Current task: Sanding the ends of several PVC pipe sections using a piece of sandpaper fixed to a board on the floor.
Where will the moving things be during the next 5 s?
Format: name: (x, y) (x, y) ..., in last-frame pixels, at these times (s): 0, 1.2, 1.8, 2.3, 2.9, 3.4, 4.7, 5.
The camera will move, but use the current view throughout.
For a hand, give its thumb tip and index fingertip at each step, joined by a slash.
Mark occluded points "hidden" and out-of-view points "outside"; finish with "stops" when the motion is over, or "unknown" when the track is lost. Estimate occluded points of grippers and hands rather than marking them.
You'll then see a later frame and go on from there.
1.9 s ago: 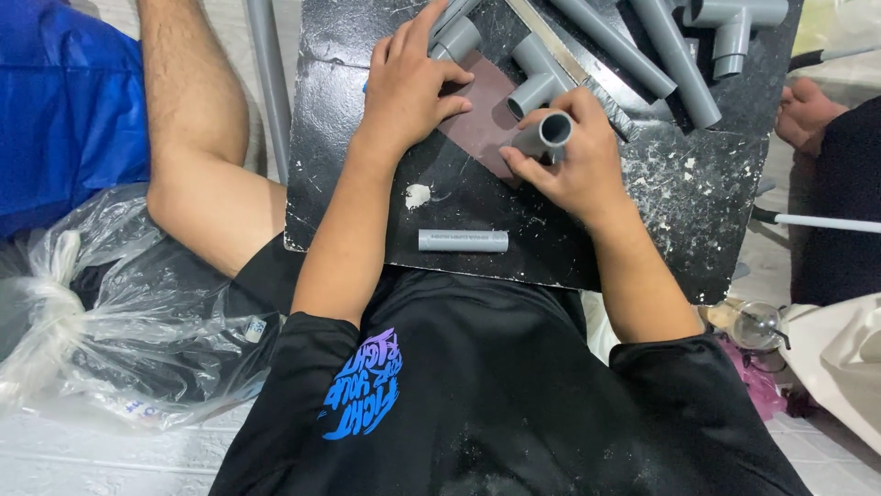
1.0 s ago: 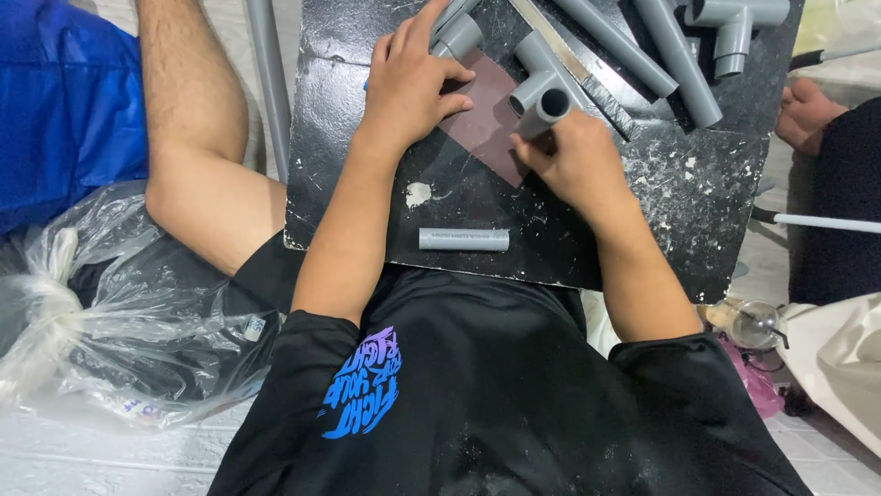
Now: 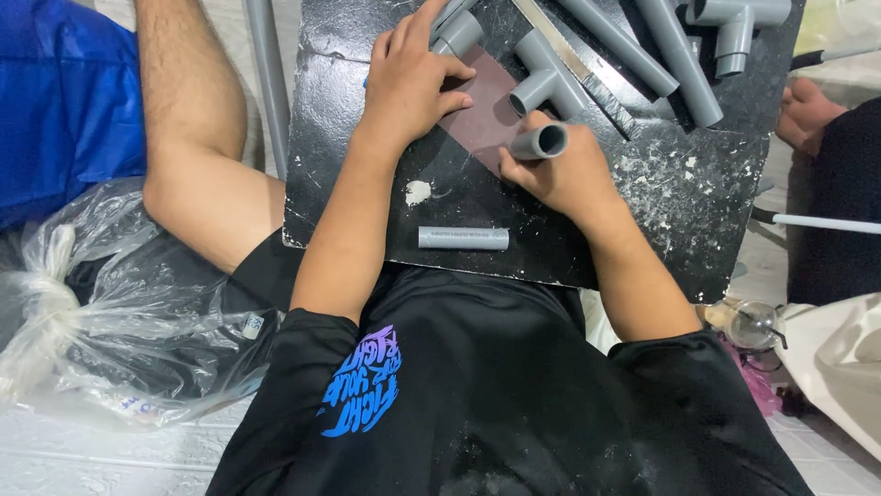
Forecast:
grey PVC pipe section: (535, 143) (544, 127) (543, 128) (551, 113) (541, 123) (554, 104) (550, 113) (546, 119)
right hand: (507, 157)/(527, 142) (509, 151)/(531, 141) (510, 146)/(529, 120) (516, 138)/(537, 131) (507, 147)/(528, 128) (523, 133)/(549, 135) (510, 135)/(536, 140) (510, 141)/(534, 141)

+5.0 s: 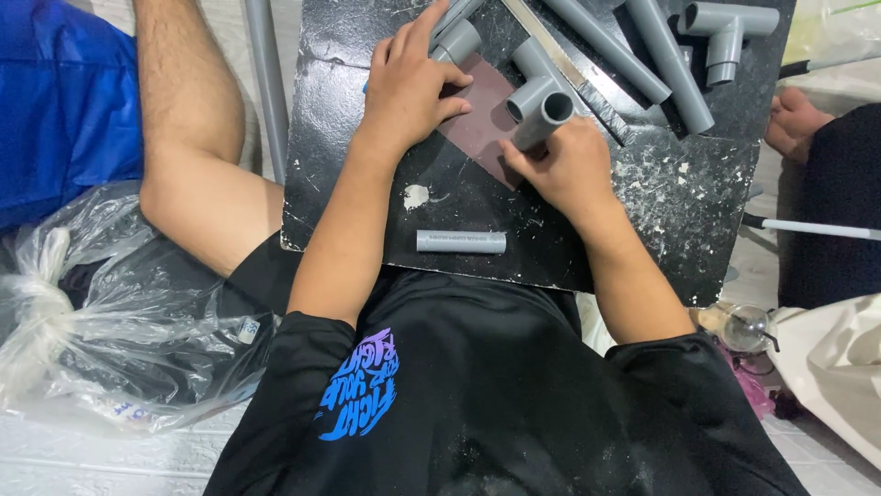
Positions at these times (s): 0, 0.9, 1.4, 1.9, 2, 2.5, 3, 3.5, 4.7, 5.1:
grey PVC pipe section: (542, 124) (545, 115) (552, 114) (546, 119) (546, 117) (549, 109) (538, 121) (546, 111) (572, 53) (573, 66)
grey PVC pipe with lengthwise slit: (464, 7) (464, 7) (464, 7) (464, 7) (464, 7) (464, 7) (464, 7) (464, 7) outside (482, 13)
left hand: (464, 108)/(465, 78) (463, 109)/(466, 78) (463, 109)/(467, 77) (464, 110)/(467, 77) (464, 110)/(466, 77) (463, 108)/(465, 77) (463, 108)/(466, 77) (463, 108)/(465, 77) (457, 57)/(435, 11) (467, 85)/(436, 23)
right hand: (508, 145)/(531, 145) (512, 142)/(530, 139) (519, 131)/(546, 137) (512, 144)/(533, 138) (510, 139)/(534, 143) (518, 137)/(539, 133) (507, 143)/(528, 120) (515, 134)/(540, 133) (588, 92)/(605, 67) (591, 110)/(604, 84)

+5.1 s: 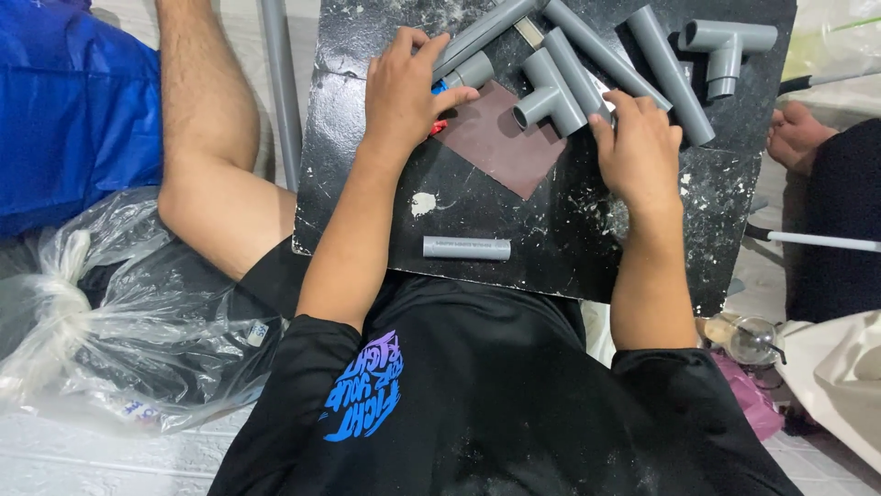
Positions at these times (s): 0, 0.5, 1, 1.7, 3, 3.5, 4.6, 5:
grey PVC pipe section: (578, 80) (631, 41) (623, 51) (775, 49) (741, 53) (717, 57) (583, 81) (584, 84)
grey PVC pipe with lengthwise slit: (489, 28) (515, 48) (525, 56) (527, 63) (524, 65) (521, 65) (502, 37) (482, 29)
left hand: (476, 97)/(446, 40) (482, 77)/(474, 49) (488, 85)/(484, 54) (488, 90)/(482, 56) (487, 97)/(481, 58) (485, 96)/(480, 58) (474, 71)/(472, 31) (484, 74)/(466, 7)
right hand: (596, 121)/(609, 97) (638, 95)/(647, 76) (597, 104)/(607, 83) (699, 65)/(704, 68) (664, 72)/(679, 76) (643, 77)/(649, 92) (606, 94)/(607, 79) (630, 110)/(642, 79)

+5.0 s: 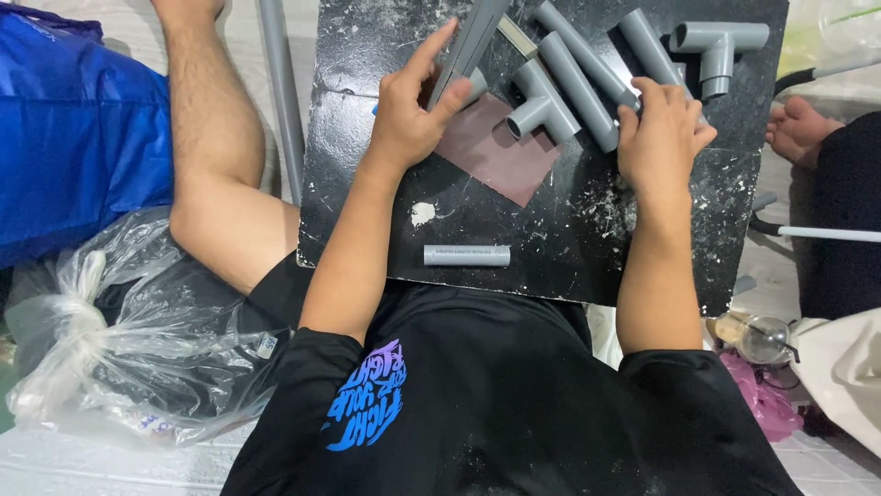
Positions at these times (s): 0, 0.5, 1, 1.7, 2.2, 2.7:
grey PVC pipe section: (578, 91) (578, 90) (579, 81) (594, 67) stops
grey PVC pipe with lengthwise slit: (471, 44) (458, 74) (464, 94) (464, 99) (465, 100) (478, 105)
flat metal saw blade: (523, 43) (523, 43) (523, 43) (538, 67) (539, 61) (529, 62)
left hand: (473, 87)/(453, 25) (468, 88)/(458, 67) (470, 94)/(459, 34) (469, 96)/(479, 46) (470, 96)/(471, 36) (483, 115)/(489, 94)
right hand: (626, 114)/(636, 83) (604, 105)/(608, 88) (600, 115)/(587, 105) (571, 111)/(578, 99) (581, 105)/(586, 107) (578, 107)/(574, 98)

